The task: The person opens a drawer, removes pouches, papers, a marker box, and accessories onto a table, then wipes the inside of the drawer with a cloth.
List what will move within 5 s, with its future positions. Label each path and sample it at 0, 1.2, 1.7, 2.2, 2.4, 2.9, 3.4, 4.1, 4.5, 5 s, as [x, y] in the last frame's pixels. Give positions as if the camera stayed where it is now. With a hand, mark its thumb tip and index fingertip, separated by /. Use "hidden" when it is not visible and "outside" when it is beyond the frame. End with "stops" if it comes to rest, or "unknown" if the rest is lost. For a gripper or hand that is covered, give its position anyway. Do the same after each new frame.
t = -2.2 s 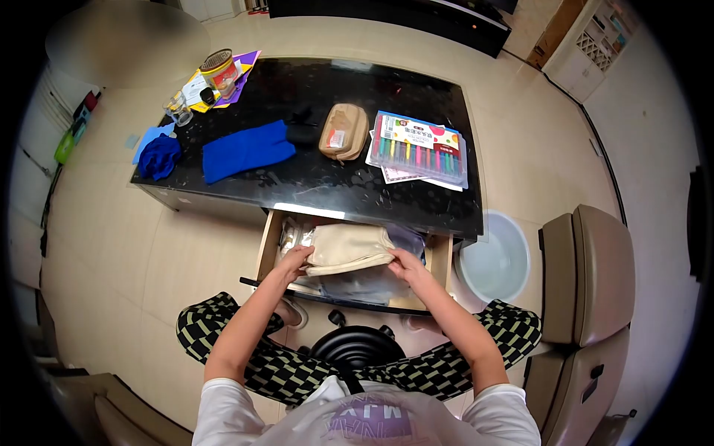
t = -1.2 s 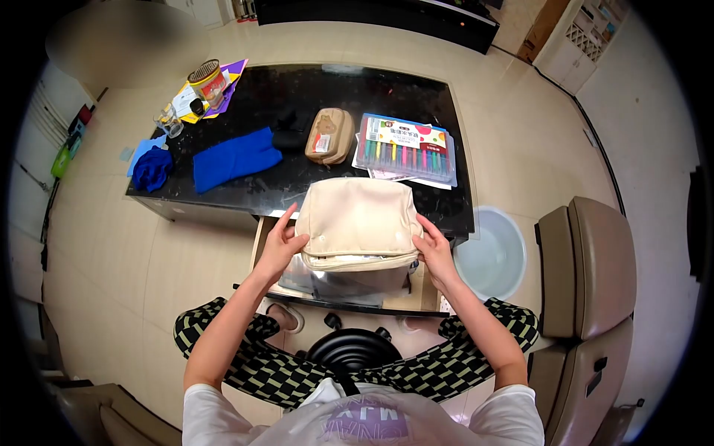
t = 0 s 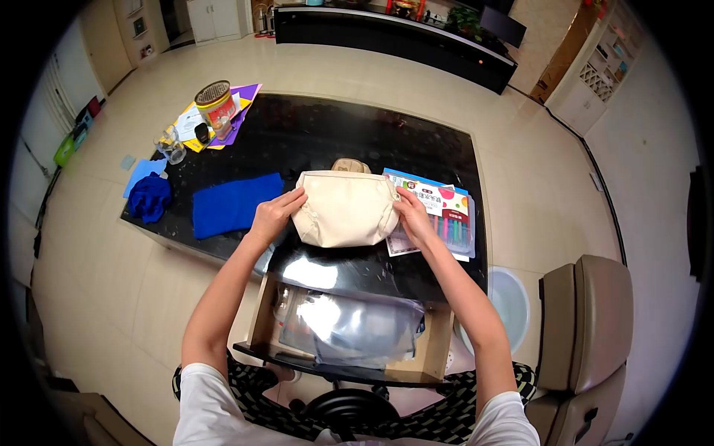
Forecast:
cream fabric pouch: [346, 209] [331, 200] [352, 193] [363, 206] stops
left hand: [293, 207]/[304, 196] [279, 197]/[284, 184] [315, 188]/[307, 175] [315, 226]/[309, 213] [325, 281]/[324, 274] [321, 314]/[318, 301] [321, 311]/[317, 303] [312, 335]/[309, 336] [296, 330]/[293, 328] [300, 322]/[293, 323]
right hand: [395, 202]/[395, 188] [381, 197]/[382, 188] [393, 199]/[400, 187] [404, 221]/[403, 212] [412, 273]/[406, 268] [418, 340]/[419, 330] [412, 332]/[421, 322] [403, 327]/[412, 315] [398, 330]/[409, 319] [390, 330]/[404, 319]

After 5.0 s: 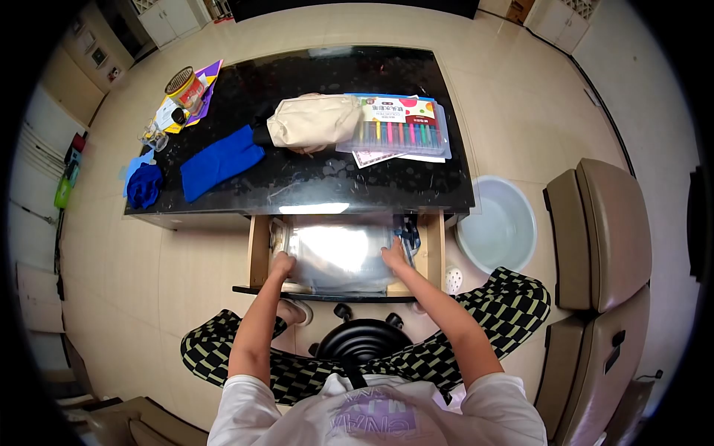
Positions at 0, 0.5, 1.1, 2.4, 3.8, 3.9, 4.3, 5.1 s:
stack of clear plastic folders: [340, 252] [347, 252] [349, 246] [417, 124] [396, 123] stops
left hand: [294, 257]/[289, 260] [299, 257]/[296, 251] [293, 263]/[295, 265] [364, 131]/[361, 117] [338, 143]/[329, 137] [336, 144]/[327, 139] [312, 213]/[311, 212] [310, 267]/[307, 270]
right hand: [382, 248]/[396, 237] [392, 250]/[394, 248] [401, 247]/[403, 240] [472, 152]/[471, 146] [457, 149]/[460, 142] [461, 152]/[463, 146] [415, 227]/[407, 227] [401, 248]/[412, 237]

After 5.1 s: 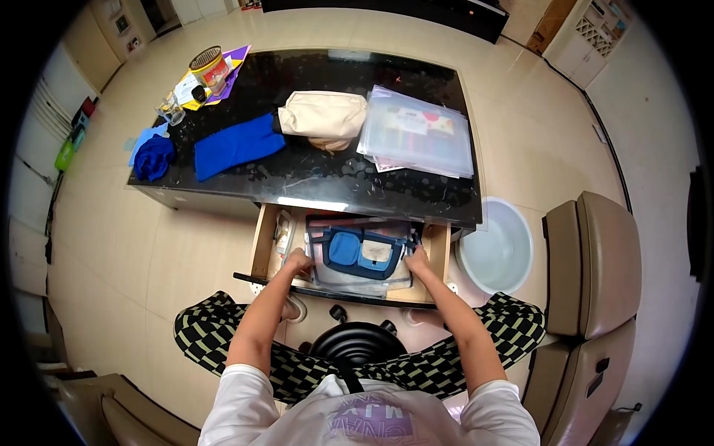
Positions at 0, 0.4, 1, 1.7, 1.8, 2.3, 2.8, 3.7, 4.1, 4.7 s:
mesh bags with blue pockets: [359, 254] [346, 254] [342, 252] [342, 253] [343, 253] [345, 249] [356, 265] [415, 216] [426, 135] [413, 134]
left hand: [315, 263]/[311, 266] [294, 244]/[295, 242] [298, 240]/[287, 238] [305, 235]/[290, 235] [305, 234]/[292, 234] [307, 232]/[302, 230] [305, 258]/[305, 257] [366, 207]/[364, 196] [386, 118]/[383, 113] [373, 114]/[376, 110]
right hand: [406, 256]/[417, 246] [394, 253]/[398, 256] [392, 262]/[395, 264] [384, 252]/[385, 254] [384, 250]/[385, 251] [394, 243]/[393, 246] [413, 261]/[412, 262] [492, 225]/[488, 221] [489, 147]/[489, 143] [469, 136]/[469, 133]

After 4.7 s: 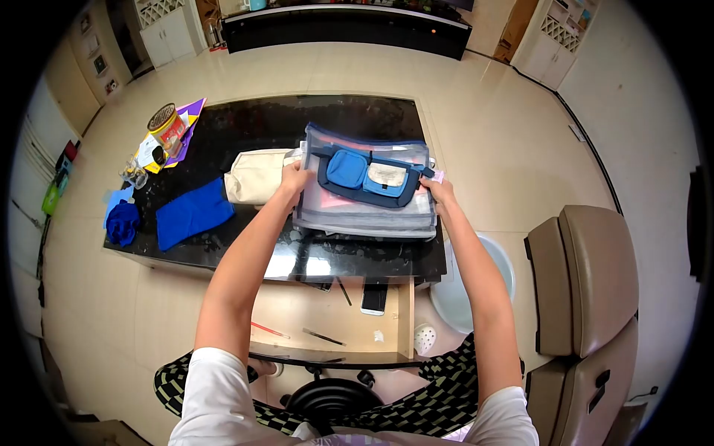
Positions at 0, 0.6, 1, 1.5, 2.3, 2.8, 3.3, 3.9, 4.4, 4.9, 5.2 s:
disassembled phone: [318, 285] [318, 285] [318, 285] [318, 285] [318, 285] [313, 284] [312, 294] [305, 296] [291, 322] [271, 272] [266, 258]
left hand: [314, 173]/[317, 168] [313, 177]/[300, 160] [305, 198]/[300, 181] [284, 295]/[285, 291] [307, 308]/[304, 299] [310, 291]/[307, 285] [303, 294]/[308, 292] [299, 306]/[298, 303] [285, 340]/[283, 333] [260, 286]/[262, 278] [253, 268]/[255, 262]
right hand: [422, 181]/[423, 177] [422, 186]/[423, 181] [428, 197]/[440, 187] [393, 268]/[388, 268] [330, 307]/[329, 299] [322, 283]/[325, 276] [320, 290]/[324, 284] [316, 305]/[320, 296] [309, 344]/[311, 329] [287, 291]/[284, 281] [276, 275]/[276, 265]

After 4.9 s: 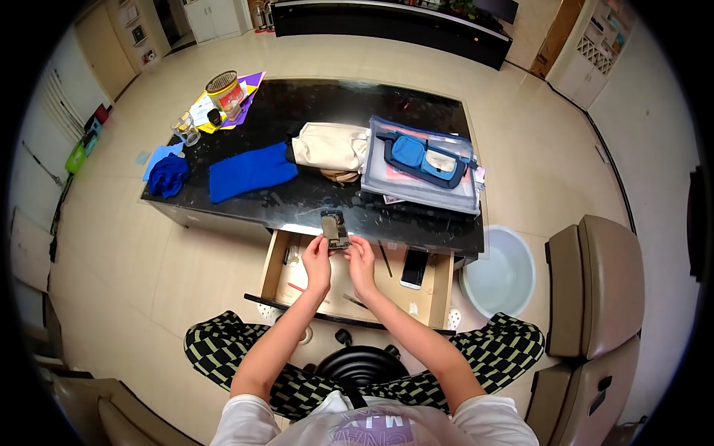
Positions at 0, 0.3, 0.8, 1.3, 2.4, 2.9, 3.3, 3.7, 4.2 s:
disassembled phone: [335, 230] [329, 217] [323, 207] stops
left hand: [325, 239]/[326, 234] [319, 223]/[320, 219] [310, 212]/[314, 219] [312, 215]/[307, 212] [403, 277]/[401, 269] [407, 273]/[403, 262] [409, 273]/[405, 263] [404, 270]/[403, 264] [397, 277]/[399, 275]
right hand: [352, 245]/[350, 237] [343, 231]/[342, 223] [333, 221]/[335, 214] [327, 224]/[335, 213] [416, 276]/[431, 261] [417, 275]/[430, 266] [417, 276]/[426, 266] [420, 276]/[425, 268] [421, 287]/[418, 286]

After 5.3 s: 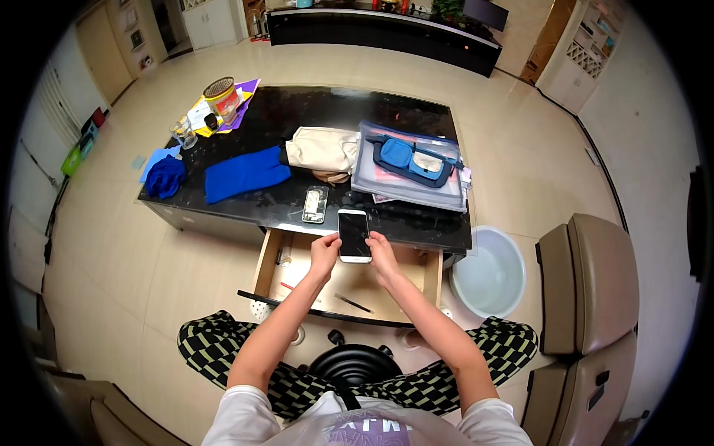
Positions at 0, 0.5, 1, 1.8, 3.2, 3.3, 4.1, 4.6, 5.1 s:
white smartphone with black screen: [354, 236] [347, 220] [345, 210] stops
dark green pencil: [378, 263] [378, 263] [378, 263] [378, 263] [376, 264] [377, 266] [371, 276] [387, 256] [395, 222]
left hand: [340, 240]/[342, 234] [334, 226]/[333, 221] [333, 217]/[331, 210] [322, 231]/[320, 220] [376, 260]/[377, 259] [375, 262]/[376, 260] [374, 281]/[372, 278] [392, 274]/[390, 262] [402, 232]/[399, 225]
right hand: [368, 239]/[369, 232] [361, 225]/[361, 217] [357, 216]/[358, 208] [374, 235]/[366, 228] [380, 259]/[377, 258] [379, 259]/[377, 258] [374, 277]/[369, 276] [395, 267]/[393, 260] [409, 232]/[405, 222]

